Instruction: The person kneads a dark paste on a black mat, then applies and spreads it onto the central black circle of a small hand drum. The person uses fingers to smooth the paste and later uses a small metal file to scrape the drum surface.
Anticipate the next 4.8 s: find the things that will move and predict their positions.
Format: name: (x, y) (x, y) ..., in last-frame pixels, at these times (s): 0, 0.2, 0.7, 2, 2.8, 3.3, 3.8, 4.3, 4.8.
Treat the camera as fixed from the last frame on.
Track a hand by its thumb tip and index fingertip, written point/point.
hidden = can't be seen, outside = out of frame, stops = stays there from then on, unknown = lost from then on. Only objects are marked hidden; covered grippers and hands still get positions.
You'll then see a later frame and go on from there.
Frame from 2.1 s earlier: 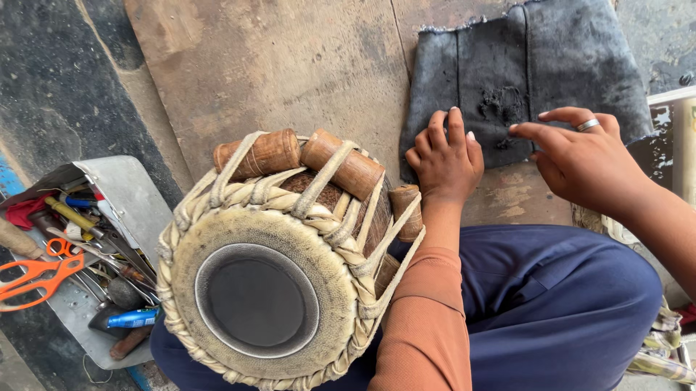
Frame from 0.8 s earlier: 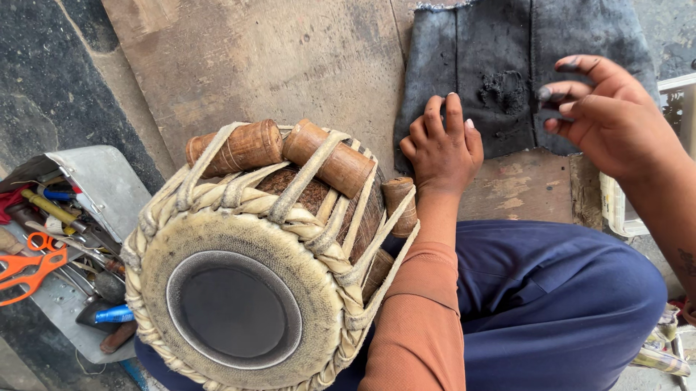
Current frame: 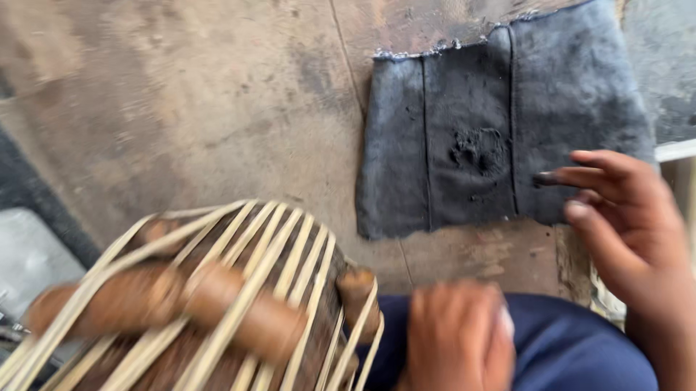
lump of dark paste: (478, 151) (478, 151) (478, 151) (501, 189) (502, 175) (498, 164) stops
left hand: (501, 329)/(493, 302) (522, 320)/(513, 308) (525, 325)/(516, 295) (460, 204)/(446, 194) (448, 193)/(444, 177) stops
right hand: (576, 209)/(588, 158) (564, 231)/(574, 180) (583, 307)/(570, 271) (531, 235)/(511, 181) (515, 242)/(510, 185) (511, 244)/(505, 181) (507, 246)/(499, 188) (515, 241)/(508, 180) (510, 250)/(504, 186)

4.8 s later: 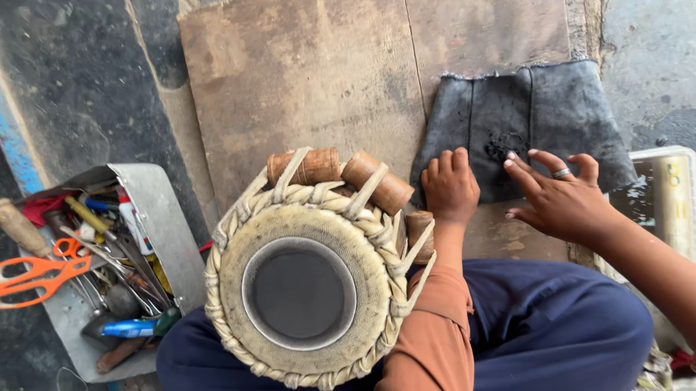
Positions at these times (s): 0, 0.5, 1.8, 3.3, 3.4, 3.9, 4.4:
right hand: (510, 216)/(508, 164) (644, 197)/(641, 168) (547, 191)/(522, 168) (553, 190)/(524, 169) (542, 181)/(514, 149) (546, 182)/(511, 149) (558, 177)/(520, 141)

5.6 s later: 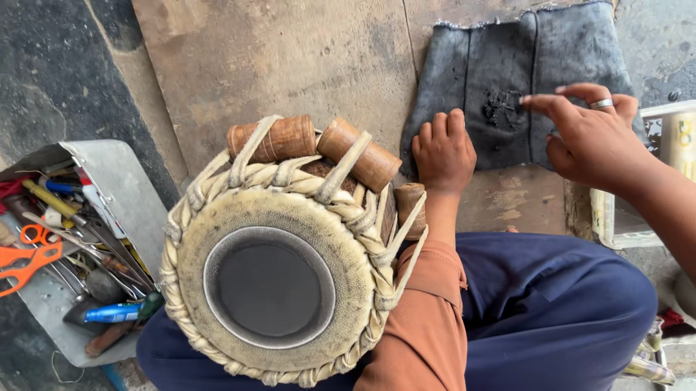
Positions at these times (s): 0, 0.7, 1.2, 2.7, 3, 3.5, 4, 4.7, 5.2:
lump of dark paste: (505, 109) (498, 122) (496, 117) (506, 107) (509, 102) (506, 109) (504, 114) (497, 108) (499, 106)
right hand: (558, 140)/(530, 104) (553, 159)/(519, 136) (557, 153)/(521, 131) (567, 138)/(525, 111) (565, 144)/(527, 114) (561, 144)/(518, 122) (566, 146)/(523, 123) (547, 145)/(514, 108) (549, 141)/(518, 109)

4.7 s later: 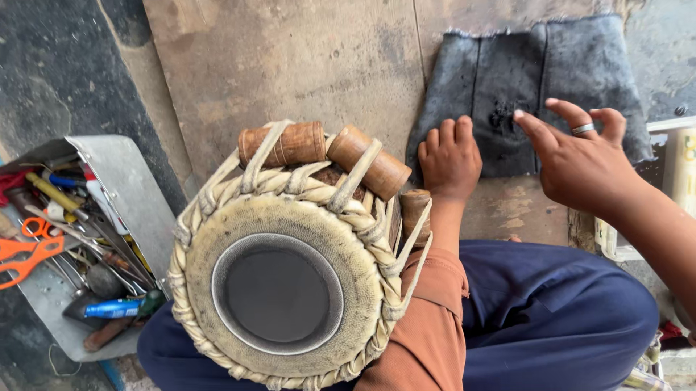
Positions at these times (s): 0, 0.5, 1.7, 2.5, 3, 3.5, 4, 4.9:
lump of dark paste: (507, 117) (509, 115) (520, 112) (511, 126) (509, 121) (519, 113) (517, 113) (316, 259)
left hand: (467, 135)/(464, 123) (467, 134)/(464, 122) (472, 128)/(471, 115) (529, 269)/(529, 255) outside (99, 133)/(123, 120) (192, 98)/(211, 95) (205, 203)/(284, 142)
right hand: (557, 155)/(523, 117) (559, 151)/(528, 118) (559, 146)/(531, 119) (602, 185)/(594, 133) (531, 154)/(537, 98) (551, 143)/(562, 93) (540, 152)/(532, 110) (338, 377)/(334, 283)

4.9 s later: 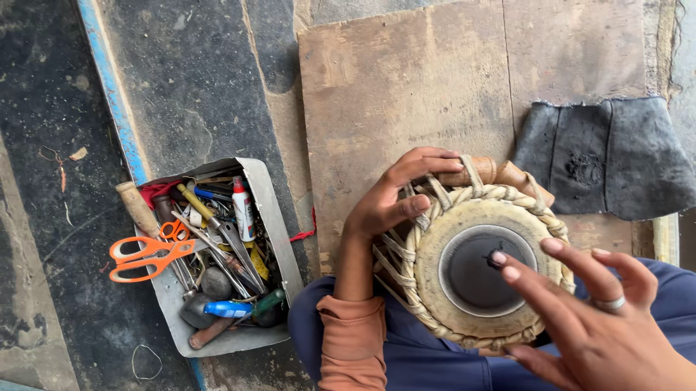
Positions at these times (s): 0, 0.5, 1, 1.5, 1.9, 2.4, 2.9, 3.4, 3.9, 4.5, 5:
lump of dark paste: (494, 258) (484, 267) (483, 263) (485, 264) (487, 268) (489, 270) (489, 270) (489, 270) (489, 267) (489, 274) (486, 267)
left hand: (424, 208)/(456, 168) (420, 203)/(449, 164) (417, 198)/(442, 158) (423, 201)/(451, 158) (425, 203)/(452, 159) (428, 203)/(453, 158) (426, 203)/(451, 159) (419, 192)/(422, 177) (433, 210)/(459, 180) (435, 213)/(456, 185) (439, 207)/(456, 181)
right hand: (518, 353)/(519, 275) (555, 350)/(504, 265) (574, 356)/(530, 258) (506, 374)/(516, 279) (497, 348)/(497, 287) (517, 381)/(530, 282) (526, 337)/(560, 279) (525, 295)/(570, 246) (506, 359)/(510, 277) outside/(493, 293) (504, 339)/(503, 292)

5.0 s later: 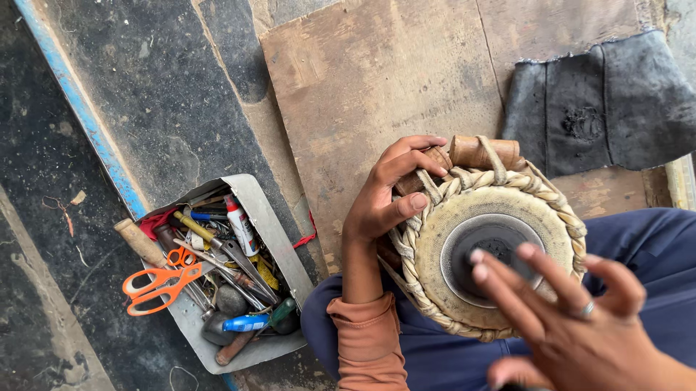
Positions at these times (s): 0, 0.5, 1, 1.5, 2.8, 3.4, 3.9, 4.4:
lump of dark paste: (487, 255) (491, 256) (495, 264) (495, 261) (497, 258) (493, 262) (495, 263) (499, 264)
left hand: (423, 207)/(440, 172) (423, 204)/(440, 169) (425, 201)/(441, 169) (427, 194)/(441, 176) stops
right hand: (514, 330)/(507, 280) (512, 343)/(516, 274) (517, 313)/(511, 276) (515, 324)/(503, 286) (524, 332)/(506, 289) (530, 316)/(515, 279) stops

